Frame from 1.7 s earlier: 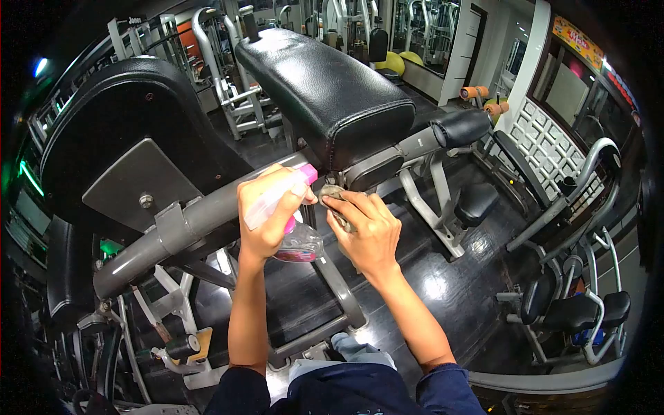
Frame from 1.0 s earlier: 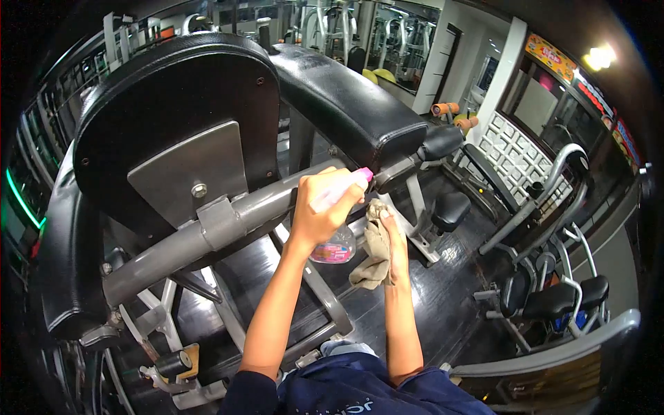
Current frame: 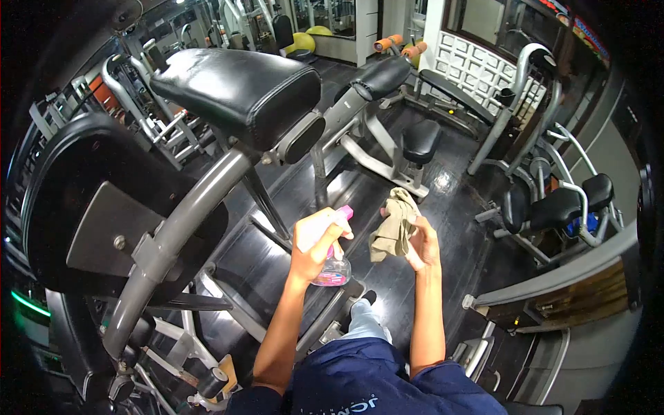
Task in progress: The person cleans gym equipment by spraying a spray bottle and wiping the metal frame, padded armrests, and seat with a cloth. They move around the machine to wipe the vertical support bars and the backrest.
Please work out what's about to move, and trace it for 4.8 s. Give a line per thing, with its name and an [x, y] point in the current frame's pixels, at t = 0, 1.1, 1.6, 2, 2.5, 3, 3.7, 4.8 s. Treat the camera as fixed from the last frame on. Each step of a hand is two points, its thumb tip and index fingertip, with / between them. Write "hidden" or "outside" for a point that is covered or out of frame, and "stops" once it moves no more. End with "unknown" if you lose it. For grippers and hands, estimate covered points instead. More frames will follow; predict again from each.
clear spray bottle with pink nozzle: [332, 254] [411, 165] [388, 129] [362, 121] [378, 112] [382, 104] [361, 90] [366, 97]
beige cleaning cloth: [393, 226] [445, 180] [414, 134] [365, 117] [339, 121] [328, 114] [304, 70] [318, 75]
left hand: [339, 219]/[346, 226] [419, 154]/[420, 162] [389, 121]/[391, 128] [355, 116]/[357, 118] [365, 108]/[362, 115] [372, 97]/[362, 104] [341, 71]/[332, 85] [352, 85]/[344, 100]
right hand: [414, 214]/[398, 191] [446, 176]/[443, 168] [413, 128]/[408, 128] [361, 113]/[354, 116] [332, 113]/[319, 124] [326, 107]/[307, 117] [308, 73]/[297, 67] [321, 81]/[318, 70]

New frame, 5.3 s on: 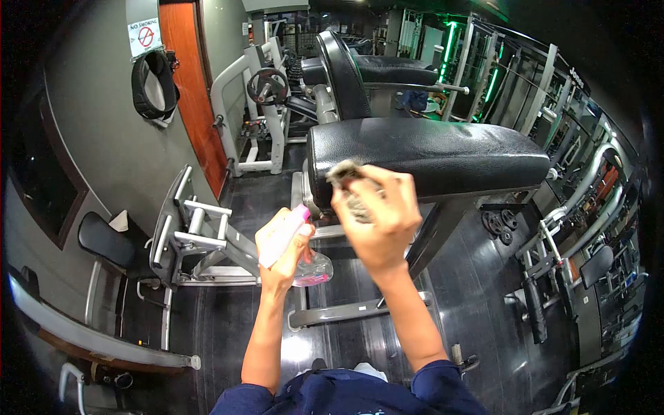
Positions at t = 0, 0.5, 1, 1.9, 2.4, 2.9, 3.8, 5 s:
clear spray bottle with pink nozzle: [305, 252] [319, 247] [333, 256] [382, 293] [390, 269] [413, 227] [419, 223] [418, 216]
beige cleaning cloth: [351, 189] [398, 182] [432, 183] [410, 183] [450, 186] [447, 186] [469, 187] [485, 168]
left hand: [309, 226]/[311, 224] [315, 211]/[320, 207] [329, 220]/[334, 219] [386, 265]/[381, 266] [400, 232]/[392, 236] [428, 190]/[420, 196] [432, 194]/[419, 196] [439, 185]/[430, 190]
right hand: [342, 190]/[350, 181] [388, 183]/[395, 170] [418, 188]/[428, 179] [405, 190]/[409, 176] [448, 193]/[450, 182] [444, 196]/[449, 183] [462, 189]/[469, 183] [474, 166]/[484, 154]

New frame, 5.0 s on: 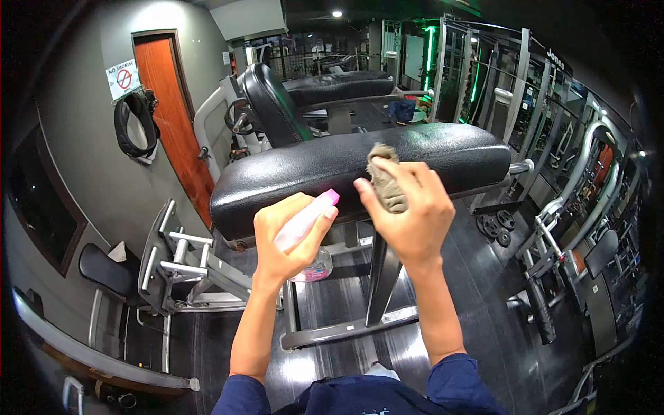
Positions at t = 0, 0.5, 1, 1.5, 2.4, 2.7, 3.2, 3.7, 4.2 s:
clear spray bottle with pink nozzle: [307, 243] [353, 237] [357, 230] [375, 245] [420, 249] [428, 247] [438, 234] [435, 227] [434, 224]
beige cleaning cloth: [386, 178] [419, 173] [446, 180] [449, 195] [444, 166] [452, 163] [449, 178] [460, 184] [492, 182]
left hand: [328, 207]/[325, 214] [364, 202]/[364, 209] [370, 206]/[362, 209] [380, 218]/[373, 218] [423, 218]/[416, 221] [432, 215]/[423, 218] [442, 201]/[434, 207] [442, 197]/[435, 201] [441, 197]/[431, 203]
right hand: [370, 178]/[383, 162] [413, 181]/[419, 168] [439, 186]/[445, 175] [451, 203]/[452, 190] [444, 172]/[445, 163] [456, 171]/[457, 161] [447, 190]/[450, 175] [456, 192]/[461, 179] [485, 182]/[491, 172]

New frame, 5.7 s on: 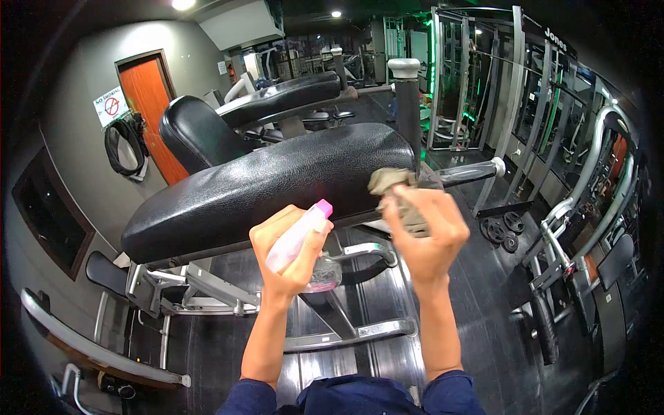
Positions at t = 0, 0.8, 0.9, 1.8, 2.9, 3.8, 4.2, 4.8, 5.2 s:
clear spray bottle with pink nozzle: [313, 252] [302, 266] [279, 278] [158, 311] [141, 316] [138, 324] [146, 319] [161, 310] [162, 307]
beige cleaning cloth: [400, 199] [397, 247] [355, 263] [187, 289] [174, 284] [183, 283] [202, 282] [187, 277] [205, 272]
left hand: [321, 222]/[325, 224] [313, 233]/[317, 239] [286, 248]/[292, 254] [151, 286]/[161, 292] [136, 297]/[146, 303] [132, 305]/[144, 309] [142, 300]/[153, 305] [160, 289]/[170, 295] [161, 288]/[171, 292]
right hand: [393, 201]/[400, 187] [387, 230]/[399, 225] [341, 252]/[352, 241] [182, 288]/[183, 278] [168, 278]/[170, 275] [180, 278]/[179, 272] [195, 268]/[201, 267] [179, 267]/[185, 262] [198, 265]/[204, 263]

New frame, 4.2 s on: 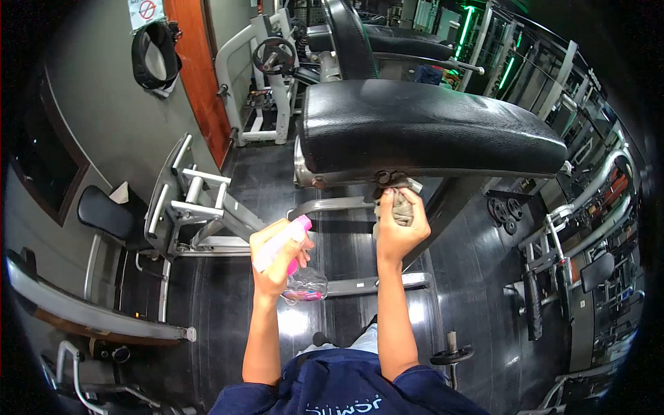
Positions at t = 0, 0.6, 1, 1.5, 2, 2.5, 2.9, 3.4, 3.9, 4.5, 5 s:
clear spray bottle with pink nozzle: [296, 267] [334, 247] [344, 241] [355, 235] [387, 225] [416, 212] [437, 222] [459, 231] [474, 227] [505, 208] [518, 195]
beige cleaning cloth: [398, 205] [403, 197] [414, 193] [414, 194] [434, 190] [439, 193] [483, 191] [508, 186] [489, 187] [530, 188] [524, 186]
left hand: [298, 234]/[307, 241] [341, 214]/[346, 223] [352, 211]/[355, 219] [360, 207]/[365, 215] [394, 200]/[394, 206] [413, 187]/[413, 187] [441, 198]/[434, 203] [460, 209]/[454, 211] [477, 207]/[470, 210] [510, 192]/[503, 196] [523, 188]/[517, 186]
right hand: [388, 188]/[399, 187] [391, 182]/[399, 177] [402, 184]/[414, 182] [402, 189]/[417, 182] [422, 182]/[435, 178] [428, 192]/[442, 184] [474, 189]/[485, 181] [506, 181]/[512, 173] [485, 190]/[495, 179] [523, 183]/[531, 177] [520, 187]/[528, 182]

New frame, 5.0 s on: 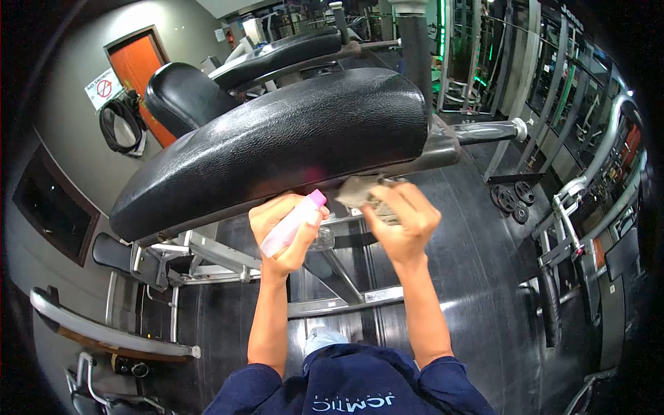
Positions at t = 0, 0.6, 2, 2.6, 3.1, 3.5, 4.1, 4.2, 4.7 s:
clear spray bottle with pink nozzle: [307, 226] [319, 223] [269, 284] [260, 295] [256, 296] [257, 301] [246, 303] stops
beige cleaning cloth: [369, 197] [449, 177] [323, 263] [301, 226] [284, 228] [281, 245] [267, 241] [266, 236] [296, 236]
left hand: [315, 213]/[320, 207] [324, 203]/[331, 199] [262, 261]/[273, 259] [252, 274]/[265, 275] [251, 274]/[260, 273] [255, 273]/[262, 273] [241, 277]/[252, 278] [237, 278]/[248, 280] [236, 276]/[251, 283]
right hand: [366, 200]/[374, 188] [437, 172]/[452, 165] [319, 245]/[319, 242] [296, 230]/[306, 214] [279, 228]/[287, 214] [274, 240]/[279, 224] [262, 240]/[268, 224] [262, 231]/[267, 215] [293, 230]/[306, 220]

